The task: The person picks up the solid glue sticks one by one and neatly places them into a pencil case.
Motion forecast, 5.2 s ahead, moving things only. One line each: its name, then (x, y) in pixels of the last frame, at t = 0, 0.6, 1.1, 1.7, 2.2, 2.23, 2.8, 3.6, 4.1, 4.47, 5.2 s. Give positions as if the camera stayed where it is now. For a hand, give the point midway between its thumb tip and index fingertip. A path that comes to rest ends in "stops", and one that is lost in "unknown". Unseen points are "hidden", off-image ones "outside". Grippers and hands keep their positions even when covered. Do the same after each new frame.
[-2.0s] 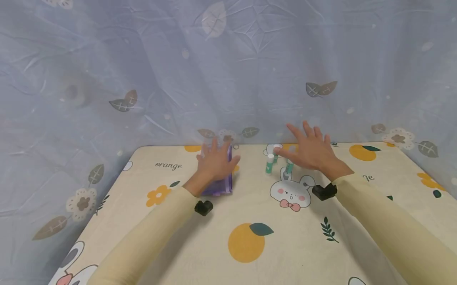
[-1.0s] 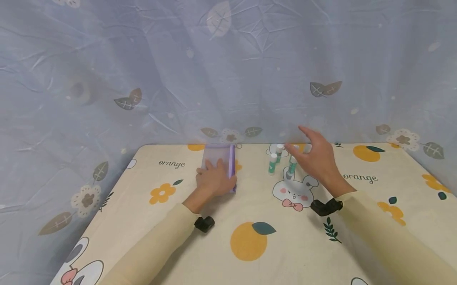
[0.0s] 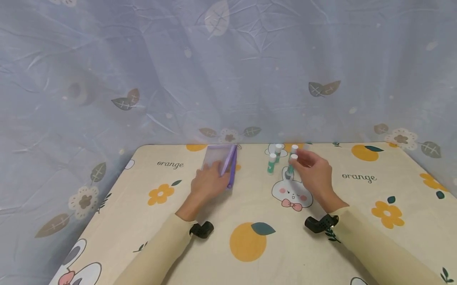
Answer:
green glue stick with white cap: (291, 165) (291, 164) (291, 165) (291, 164) (291, 165) (291, 165) (291, 161) (294, 148) (295, 141) (294, 138) (288, 134)
right hand: (293, 155) (290, 162) (290, 164) (289, 164) (290, 164) (290, 164) (289, 161) (293, 147) (292, 140) (291, 138) (286, 134)

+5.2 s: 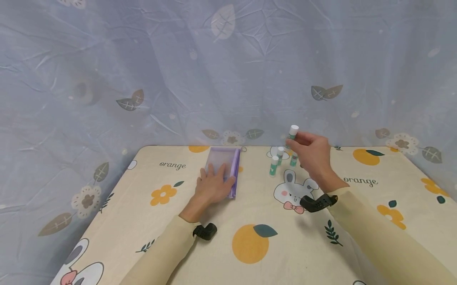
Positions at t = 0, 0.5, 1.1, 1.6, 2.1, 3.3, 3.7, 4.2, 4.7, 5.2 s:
green glue stick with white cap: (291, 136) (286, 135) (281, 137) (279, 138) (275, 138) (256, 144) (251, 148) (247, 154) (246, 159) (244, 164)
right hand: (289, 136) (283, 135) (279, 137) (277, 137) (273, 138) (253, 145) (249, 148) (245, 154) (243, 159) (241, 164)

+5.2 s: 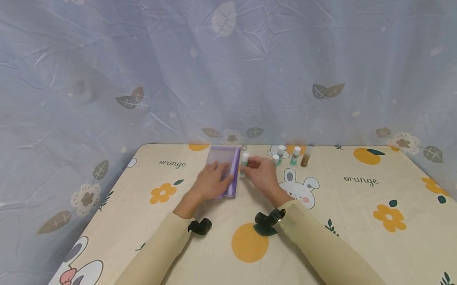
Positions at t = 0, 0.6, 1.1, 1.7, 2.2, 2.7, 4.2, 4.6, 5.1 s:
green glue stick with white cap: (244, 163) (242, 167) (242, 167) (240, 168) (236, 167) (226, 169) stops
right hand: (242, 163) (240, 166) (240, 166) (238, 166) (236, 165) (232, 167) (239, 163) (240, 154) (242, 150)

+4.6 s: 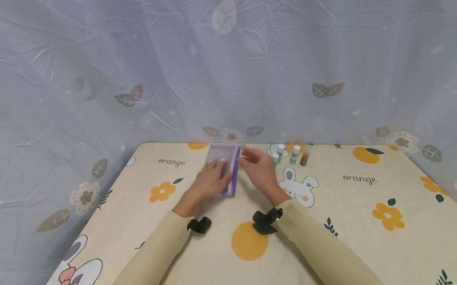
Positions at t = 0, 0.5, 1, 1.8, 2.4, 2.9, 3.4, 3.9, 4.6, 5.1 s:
right hand: (240, 153) (242, 148) (243, 147) (257, 143) (270, 141) (275, 140) (276, 140) (276, 143) (274, 148) (271, 151)

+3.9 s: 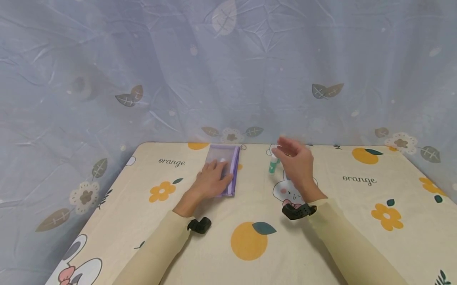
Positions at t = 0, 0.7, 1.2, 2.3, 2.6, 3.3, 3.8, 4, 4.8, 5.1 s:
green glue stick with white cap: (273, 164) (273, 164) (273, 164) (273, 164) (273, 164) (273, 163) (272, 161) (272, 159) (274, 148) (275, 145)
right hand: (275, 143) (273, 148) (271, 151) (270, 162) (270, 162) (270, 162) (269, 159) (268, 158) (270, 148) (271, 145)

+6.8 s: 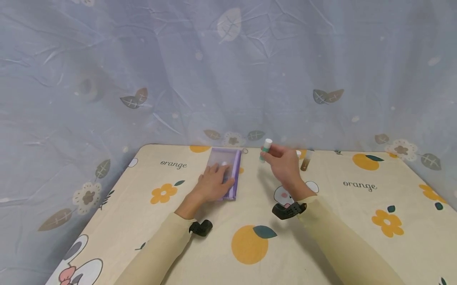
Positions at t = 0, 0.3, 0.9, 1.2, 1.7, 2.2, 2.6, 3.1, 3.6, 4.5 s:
green glue stick with white cap: (266, 149) (257, 149) (245, 148) (241, 147) (242, 148) (244, 152) (245, 157) (246, 161) (245, 165) (243, 168)
right hand: (262, 149) (254, 149) (241, 148) (238, 148) (237, 149) (240, 151) (242, 155) (242, 160) (242, 164) (241, 168)

